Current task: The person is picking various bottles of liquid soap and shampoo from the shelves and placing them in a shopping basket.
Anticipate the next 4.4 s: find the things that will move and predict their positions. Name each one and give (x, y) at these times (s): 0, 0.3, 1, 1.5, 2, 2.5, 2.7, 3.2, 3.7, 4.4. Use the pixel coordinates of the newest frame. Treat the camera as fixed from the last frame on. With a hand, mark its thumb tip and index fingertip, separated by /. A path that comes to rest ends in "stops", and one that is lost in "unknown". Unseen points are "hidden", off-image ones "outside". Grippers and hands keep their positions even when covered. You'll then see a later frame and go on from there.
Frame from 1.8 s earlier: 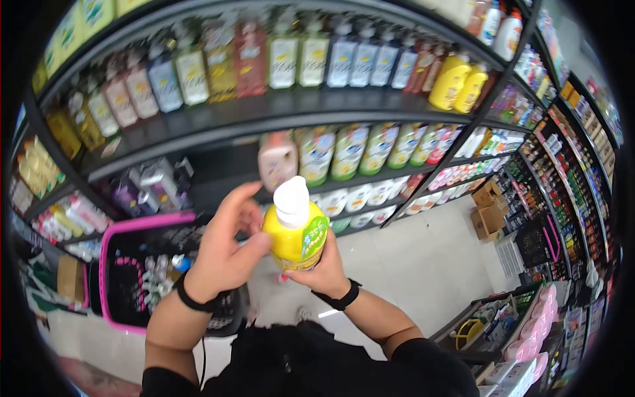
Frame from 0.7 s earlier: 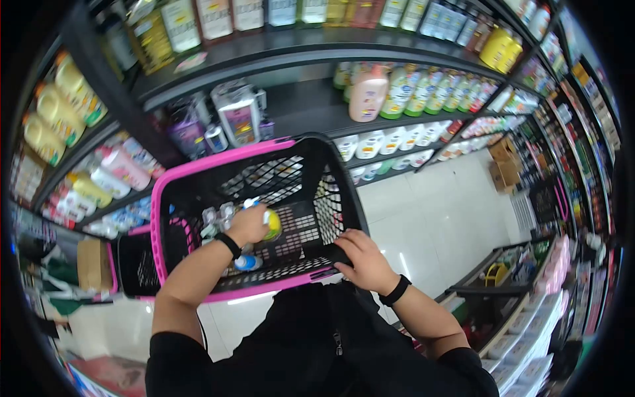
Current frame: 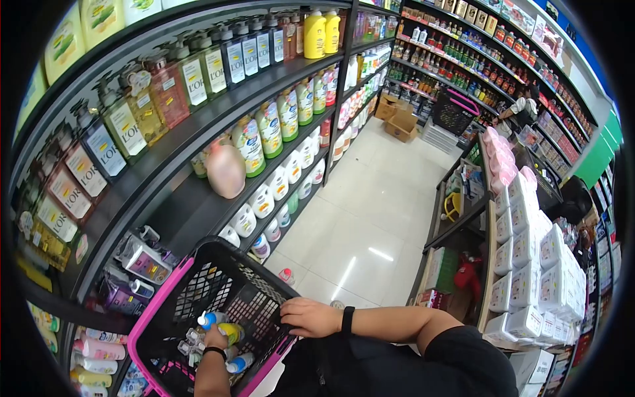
large yellow pump bottle with handle: (315, 36) (315, 36) (315, 36) (315, 36) (315, 36) (314, 36) (313, 38) (340, 82) (369, 226) (326, 365)
left hand: (226, 338)/(216, 328) (225, 335)/(209, 325) (349, 200)/(339, 190) (361, 155)/(357, 149) (321, 128)/(317, 126) (318, 123)/(313, 123) (328, 115)/(322, 115) (362, 95)/(334, 88) (399, 226)/(364, 236) (351, 361)/(315, 384)
right hand: (293, 332)/(284, 321) (316, 291)/(313, 282) (411, 268)/(414, 270) (397, 184)/(398, 184) (332, 34)/(335, 28) (318, 29)/(316, 32) (316, 29)/(313, 32) (340, 73)/(331, 73) (389, 204)/(356, 218) (349, 352)/(306, 384)

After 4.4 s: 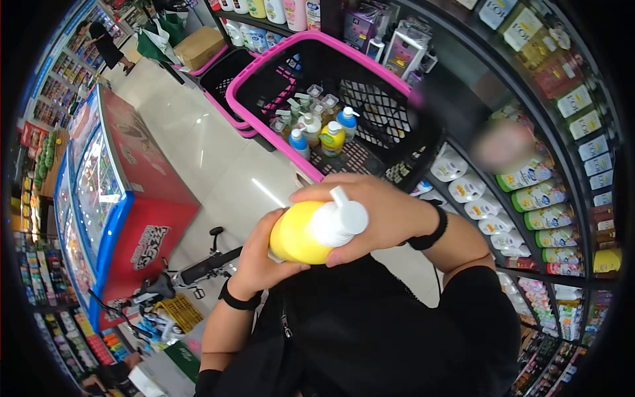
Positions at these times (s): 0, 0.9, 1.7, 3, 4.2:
large yellow pump bottle with handle: (310, 230) (323, 145) (319, 149) hidden hidden
left hand: (304, 261)/(283, 212) (248, 96)/(249, 88) (249, 100)/(250, 97) (423, 346)/(431, 346) (529, 263)/(530, 256)
right hand: (335, 263)/(298, 197) (319, 153)/(332, 138) (321, 163)/(330, 152) (318, 330)/(316, 328) (602, 281)/(603, 280)

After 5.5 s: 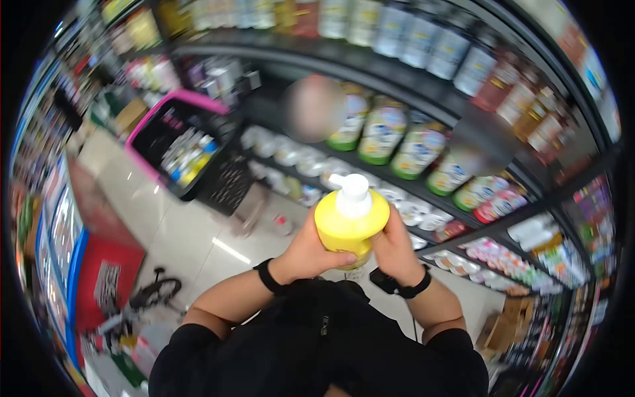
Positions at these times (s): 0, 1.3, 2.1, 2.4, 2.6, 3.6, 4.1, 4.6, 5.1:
large yellow pump bottle with handle: (350, 222) (100, 153) (157, 125) (168, 141) (191, 150) (208, 155) (216, 158) stops
left hand: (345, 260)/(334, 203) (122, 191)/(119, 165) (154, 140)/(164, 119) (141, 139)/(151, 124) (138, 144)/(142, 132) (142, 145)/(144, 142) (141, 143)/(142, 142) (180, 209)/(185, 201) (274, 256)/(283, 253)
right hand: (369, 222)/(369, 199) (105, 161)/(107, 146) (150, 113)/(154, 108) (172, 130)/(176, 128) (194, 143)/(199, 141) (195, 142)/(202, 135) (183, 155)/(191, 144) (250, 346)/(252, 351) (274, 331)/(273, 334)

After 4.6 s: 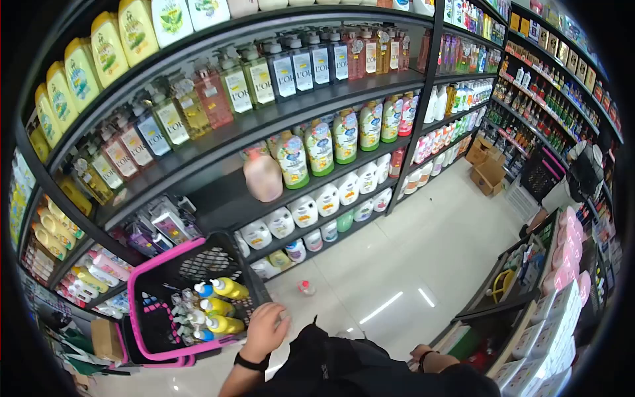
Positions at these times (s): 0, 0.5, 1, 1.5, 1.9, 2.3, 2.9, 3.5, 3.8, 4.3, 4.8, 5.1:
pink bottle with gold pump: (407, 115) (407, 115) (407, 115) (407, 115) (406, 116) (409, 112) (419, 131) (393, 189) (381, 270) (304, 318) (178, 278) (198, 299)
left hand: (285, 320)/(280, 310) (371, 257)/(371, 251) (378, 172)/(377, 169) (389, 155)/(386, 154) (411, 129)/(408, 125) (406, 126)/(400, 119) (429, 138)/(412, 124) (413, 194)/(384, 189) (401, 275)/(369, 275) (322, 336)/(279, 351) (360, 389)/(359, 395) (315, 383)/(311, 386)
right hand: (409, 354)/(414, 355) (406, 326)/(407, 329) (432, 219)/(434, 221) (415, 100)/(415, 91) (408, 101)/(407, 99) (415, 99)/(411, 96) (426, 108)/(425, 104) (419, 168)/(392, 154) (402, 251)/(381, 248) (294, 307)/(280, 299) (162, 266)/(162, 256) (185, 291)/(185, 282)

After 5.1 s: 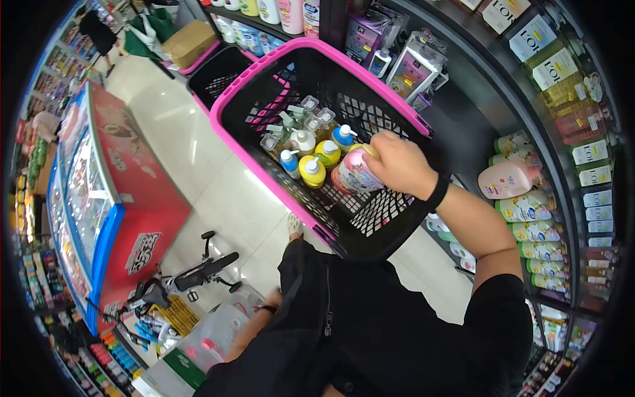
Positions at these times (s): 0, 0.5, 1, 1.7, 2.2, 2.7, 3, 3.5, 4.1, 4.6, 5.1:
pink bottle with gold pump: (357, 172) (343, 173) (339, 169) (346, 173) stops
green floral bottle with gold pump: (549, 282) (549, 282) (549, 282) (549, 282) (549, 282) (549, 282) (549, 282) (549, 282) (550, 285) (527, 324) (463, 386)
left hand: (288, 292)/(281, 286) (237, 212)/(236, 213) (223, 258)/(220, 260) (313, 254)/(317, 250) (453, 347)/(457, 342) (513, 332)/(513, 328) (530, 321)/(530, 317) (535, 309)/(535, 303) (530, 318)/(529, 313) (518, 340)/(525, 319) (448, 388)/(451, 375)
right hand: (366, 158)/(375, 149) (347, 173)/(354, 166) (342, 170)/(344, 163) (436, 237)/(445, 227) (341, 374)/(340, 374) (406, 349)/(403, 350) (455, 341)/(452, 342) (545, 297)/(554, 292) (550, 288)/(556, 278) (525, 337)/(534, 318) (484, 394)/(491, 385)

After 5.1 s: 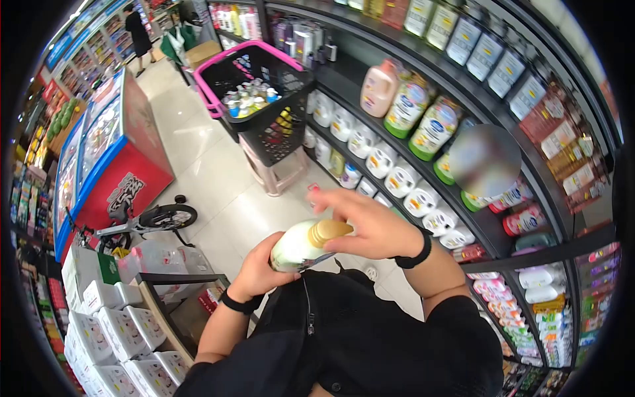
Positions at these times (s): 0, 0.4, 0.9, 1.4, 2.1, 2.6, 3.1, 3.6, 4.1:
green floral bottle with gold pump: (303, 245) (225, 217) (189, 119) (206, 56) (235, 103) (251, 120) (255, 125) (255, 125) hidden
left hand: (299, 276)/(294, 237) (234, 250)/(224, 216) (192, 148)/(189, 128) (208, 95)/(211, 78) (211, 77)/(211, 74) (212, 78)/(211, 76) (215, 82)/(216, 82) (262, 137)/(267, 139) (283, 193)/(282, 189)
right hand: (329, 250)/(317, 198) (222, 201)/(220, 189) (190, 99)/(194, 91) (207, 53)/(217, 48) (236, 100)/(245, 97) (253, 117)/(258, 116) (250, 89)/(257, 84) (266, 296)/(272, 303) (266, 305)/(264, 308)

